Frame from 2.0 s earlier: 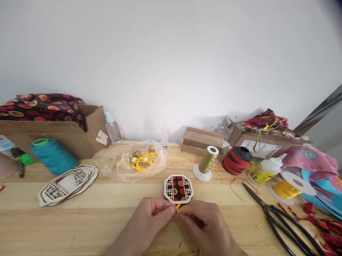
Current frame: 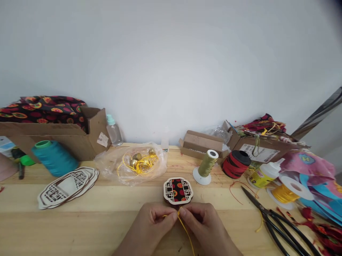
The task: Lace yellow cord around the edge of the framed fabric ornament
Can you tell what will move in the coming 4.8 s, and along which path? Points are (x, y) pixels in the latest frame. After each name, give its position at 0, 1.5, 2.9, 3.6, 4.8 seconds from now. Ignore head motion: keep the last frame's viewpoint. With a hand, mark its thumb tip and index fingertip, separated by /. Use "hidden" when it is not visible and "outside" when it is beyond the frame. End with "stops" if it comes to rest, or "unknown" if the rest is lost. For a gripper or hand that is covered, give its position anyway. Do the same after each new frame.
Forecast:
length of yellow cord: (180, 219) (179, 212) (176, 214) (176, 213) (177, 212)
left hand: (179, 212)/(185, 231) (179, 213)/(181, 230) (173, 212)/(167, 228) (175, 212)/(177, 218) (177, 209)/(182, 214)
right hand: (181, 209)/(177, 223) (179, 212)/(179, 226) (179, 216)/(177, 226) stops

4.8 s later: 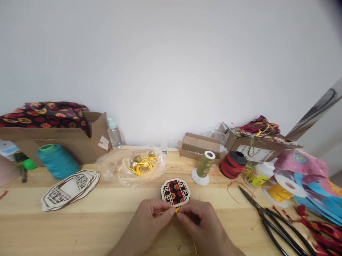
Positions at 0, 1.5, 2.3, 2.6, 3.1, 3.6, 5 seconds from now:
length of yellow cord: (176, 211) (185, 240) (173, 221) (172, 221) (175, 218) (174, 218) (178, 222)
left hand: (176, 208)/(181, 214) (175, 211)/(175, 227) (174, 210)/(174, 213) (173, 213)/(175, 214) (172, 211)/(174, 215) (173, 213)/(174, 215) (176, 219)/(175, 216)
right hand: (180, 214)/(175, 219) (174, 219)/(171, 216) (181, 217)/(176, 218) (182, 216)/(176, 216) (181, 217)/(175, 217) (179, 215)/(173, 221) (178, 220)/(178, 219)

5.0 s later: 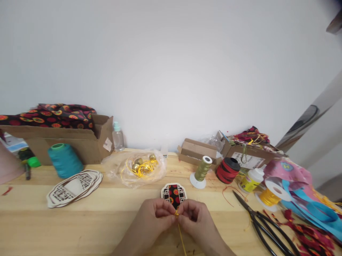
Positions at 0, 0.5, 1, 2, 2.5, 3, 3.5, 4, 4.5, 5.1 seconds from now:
length of yellow cord: (178, 220) (184, 225) (176, 228) (173, 223) (173, 225) (174, 224) (176, 222) (178, 220) (175, 219) (177, 226)
left hand: (177, 217)/(175, 215) (170, 218)/(173, 212) (170, 226)/(173, 224) (173, 229)/(175, 234) (178, 218)/(173, 238) (177, 216)/(175, 233) (174, 214)/(169, 227) (176, 215)/(172, 227) (175, 215)/(174, 228) (172, 219)/(163, 230)
right hand: (178, 218)/(178, 217) outside/(223, 249) outside/(209, 251) (182, 225)/(173, 227) (182, 223)/(173, 226) (185, 223)/(176, 226) (193, 227)/(189, 232) (183, 226)/(180, 226) (180, 216)/(171, 216) (176, 220)/(173, 224)

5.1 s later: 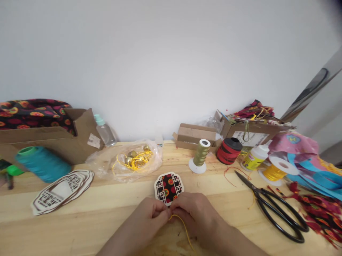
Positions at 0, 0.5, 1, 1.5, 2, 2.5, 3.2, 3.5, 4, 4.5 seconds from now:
right hand: (174, 210)/(171, 215) (174, 210)/(169, 212) (174, 210)/(172, 214) (173, 211)/(170, 213) (179, 209)/(170, 214) (183, 210)/(173, 214) (185, 211)/(177, 219) (184, 210)/(176, 218) (182, 219)/(178, 225) (174, 204)/(179, 222)

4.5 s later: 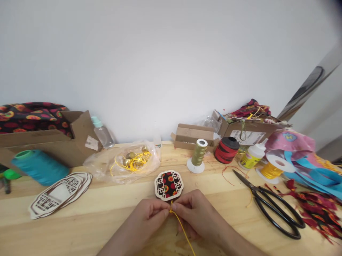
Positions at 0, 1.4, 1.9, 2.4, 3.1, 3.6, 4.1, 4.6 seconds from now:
left hand: (175, 209)/(180, 224) (173, 209)/(171, 217) (174, 206)/(173, 212) (173, 202)/(165, 215) (173, 203)/(165, 216) (164, 198)/(165, 196) (171, 208)/(173, 217) (168, 208)/(169, 216)
right hand: (172, 204)/(177, 222) (172, 204)/(175, 213) (172, 201)/(176, 210) (174, 198)/(180, 210) (172, 200)/(182, 213) (174, 199)/(184, 212) (175, 200)/(182, 214) (175, 199)/(181, 214)

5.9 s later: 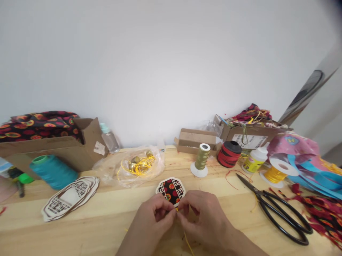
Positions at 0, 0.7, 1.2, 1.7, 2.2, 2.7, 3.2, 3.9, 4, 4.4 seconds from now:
length of yellow cord: (177, 211) (178, 217) (182, 213) (176, 222) (177, 221) (173, 212) (178, 219) (178, 218) (179, 219) (178, 221)
left hand: (174, 210)/(176, 217) (172, 210)/(173, 216) (170, 211)/(170, 218) (172, 216)/(172, 222) (167, 217)/(166, 212) (158, 223)/(151, 237) (175, 215)/(178, 223) (172, 214)/(176, 220) (172, 215)/(176, 222) (178, 215)/(179, 226)
right hand: (182, 213)/(180, 214) (183, 211)/(182, 215) (192, 219)/(194, 221) (185, 219)/(177, 216) (181, 209)/(175, 212) (184, 207)/(182, 213) (181, 214)/(183, 217) (182, 213)/(181, 216) (182, 213)/(182, 217) (182, 214)/(184, 219)

